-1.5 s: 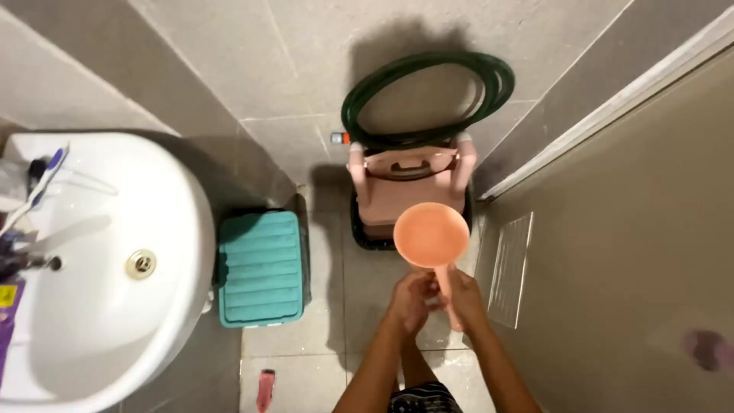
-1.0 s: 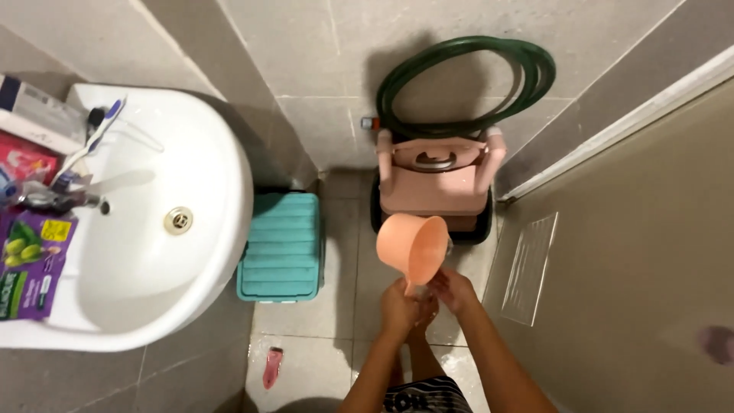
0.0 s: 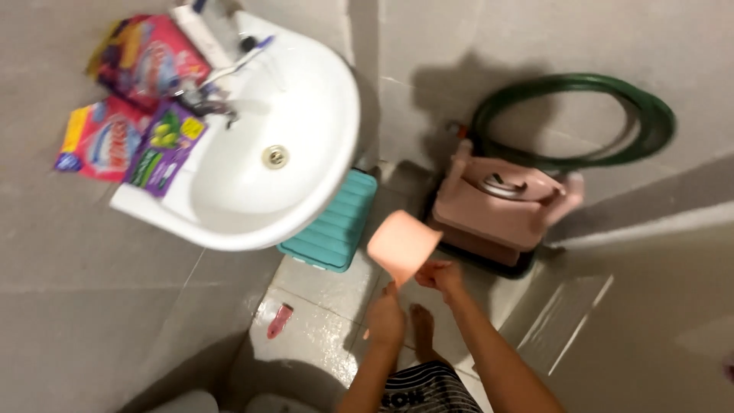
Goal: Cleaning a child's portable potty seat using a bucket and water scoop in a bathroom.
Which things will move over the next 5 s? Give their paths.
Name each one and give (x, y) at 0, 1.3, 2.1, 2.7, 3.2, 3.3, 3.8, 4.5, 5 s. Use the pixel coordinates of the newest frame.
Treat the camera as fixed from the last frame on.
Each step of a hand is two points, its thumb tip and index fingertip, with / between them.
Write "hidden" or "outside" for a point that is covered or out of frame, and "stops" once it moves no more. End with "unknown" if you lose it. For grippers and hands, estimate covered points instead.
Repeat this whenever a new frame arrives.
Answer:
orange water scoop: (403, 244) outside outside outside outside outside outside outside outside
left hand: (398, 303)/(393, 285) outside outside outside outside outside outside outside outside
right hand: (424, 264)/(422, 269) outside outside outside outside outside outside outside outside

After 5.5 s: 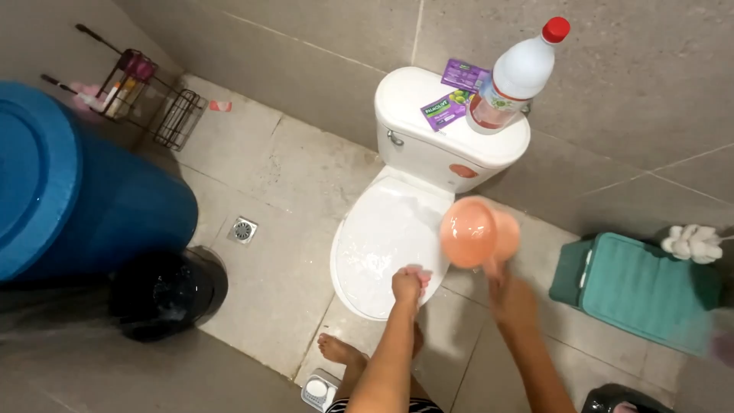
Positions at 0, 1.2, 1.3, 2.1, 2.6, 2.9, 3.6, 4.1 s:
orange water scoop: (478, 233) (371, 246) (375, 246) (303, 255) (147, 311) (61, 324) hidden hidden
left hand: (414, 273)/(421, 268) (374, 298)/(380, 281) (376, 293)/(377, 291) (317, 316)/(314, 303) (172, 328)/(170, 336) (106, 313)/(91, 315) (422, 295)/(420, 291) (582, 380)/(579, 372)
right hand: (491, 272)/(494, 284) (405, 273)/(398, 280) (406, 268)/(400, 269) (346, 265)/(341, 258) (218, 302)/(220, 303) (149, 300)/(151, 299) (482, 320)/(474, 310) outside

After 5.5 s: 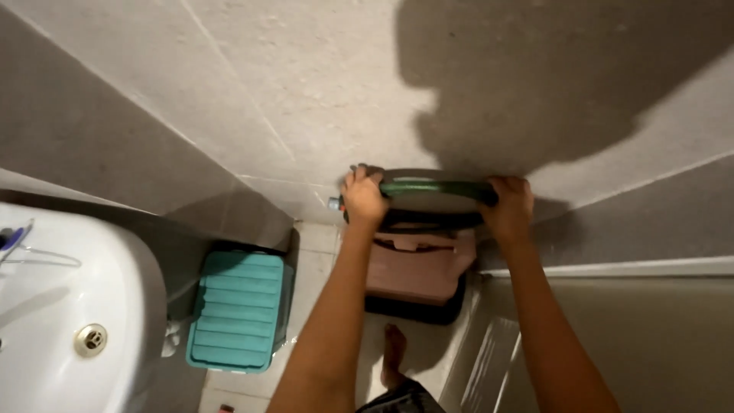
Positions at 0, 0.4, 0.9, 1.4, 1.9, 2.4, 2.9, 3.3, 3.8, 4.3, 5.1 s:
coiled green hose: (427, 201) (445, 211) (444, 371) outside outside outside outside stops
pink potty seat with steps: (415, 264) (415, 264) (415, 264) (415, 264) (415, 264) (415, 264) (415, 264) (415, 264) (400, 259) (401, 261) (384, 287)
left hand: (384, 195)/(381, 176) (383, 191)/(395, 176) (394, 299)/(412, 300) outside outside outside outside (363, 342)/(363, 322) (346, 258)/(333, 243) (351, 245)/(338, 240) (303, 319)/(283, 306)
right hand: (481, 202)/(486, 183) (515, 213)/(533, 196) outside outside outside outside outside (414, 399)/(427, 390) (450, 275)/(469, 266) (453, 264)/(467, 262) (447, 317)/(466, 306)

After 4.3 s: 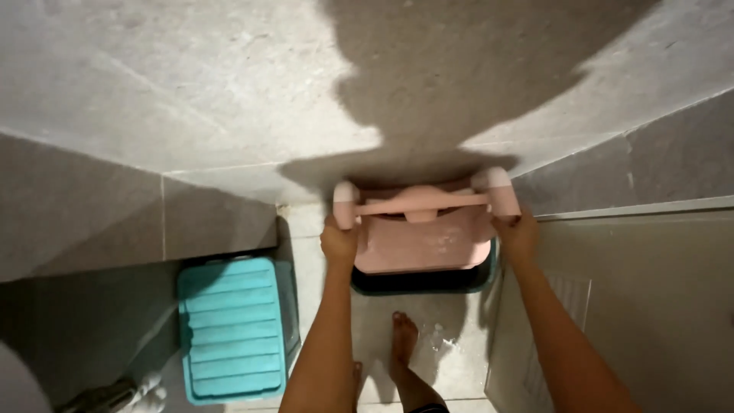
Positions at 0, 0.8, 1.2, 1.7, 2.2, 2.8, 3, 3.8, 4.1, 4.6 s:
pink potty seat with steps: (422, 227) (412, 283) (329, 370) outside outside outside outside outside outside outside
left hand: (357, 223)/(340, 221) (318, 356)/(286, 341) outside outside outside outside outside outside outside outside
right hand: (492, 219)/(509, 213) (520, 305)/(544, 283) (441, 345)/(460, 318) outside/(361, 393) (202, 383)/(193, 347) (119, 328)/(122, 305) (126, 331)/(124, 306) (174, 314)/(165, 294) (248, 324)/(242, 296) outside/(279, 387)

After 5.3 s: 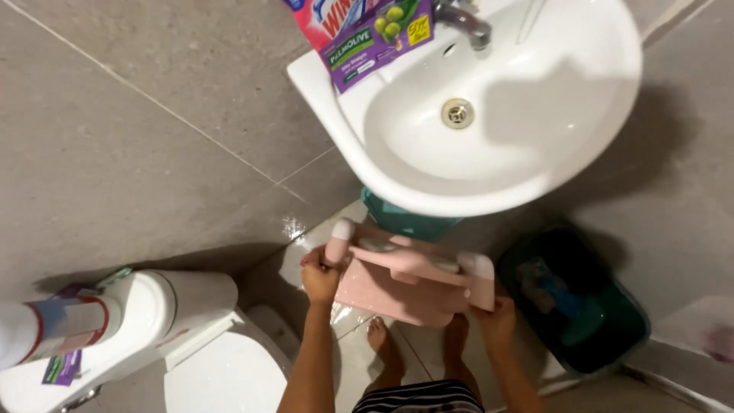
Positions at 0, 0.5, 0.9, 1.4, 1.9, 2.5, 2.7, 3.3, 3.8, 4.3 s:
pink potty seat with steps: (406, 275) (381, 253) (364, 253) (351, 260) (355, 257) (355, 255) (356, 248) stops
left hand: (347, 255)/(327, 243) (323, 223)/(317, 206) (308, 216)/(305, 199) (297, 223)/(296, 204) (308, 217)/(306, 198) (356, 231)/(352, 208) (382, 249)/(382, 227) (482, 278)/(485, 264) (530, 279)/(532, 272) (540, 268)/(539, 263)
right hand: (473, 297)/(492, 296) (432, 313)/(450, 311) (402, 322)/(416, 319) (385, 339)/(399, 337) (387, 327)/(399, 324) (401, 292)/(413, 279) (413, 288)/(424, 275) (508, 299)/(513, 293) (525, 311)/(543, 317) (540, 292)/(569, 289)

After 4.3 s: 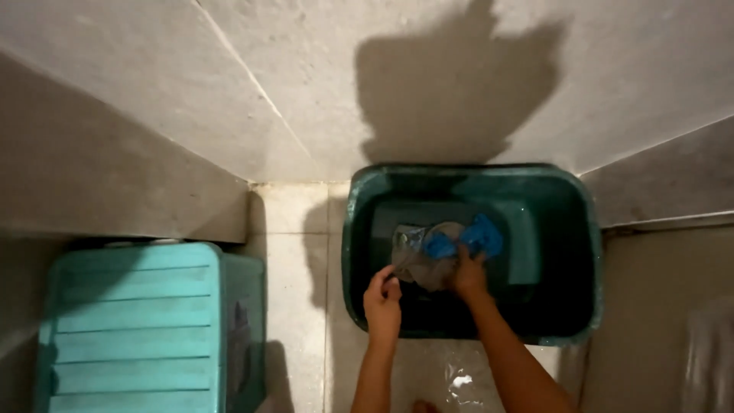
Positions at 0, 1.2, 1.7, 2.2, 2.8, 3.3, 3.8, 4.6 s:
dark green plastic basin: (471, 252) (471, 252) (471, 252) (471, 252) (469, 260) (431, 330) (375, 387) outside
blue and grey cloth bundle: (445, 250) outside outside outside (366, 389) outside outside outside
left hand: (396, 278)/(393, 267) outside outside outside (334, 380)/(334, 379) outside outside outside
right hand: (443, 269)/(461, 232) outside outside outside (458, 335)/(451, 321) (427, 362)/(427, 333) (455, 364)/(467, 330) outside

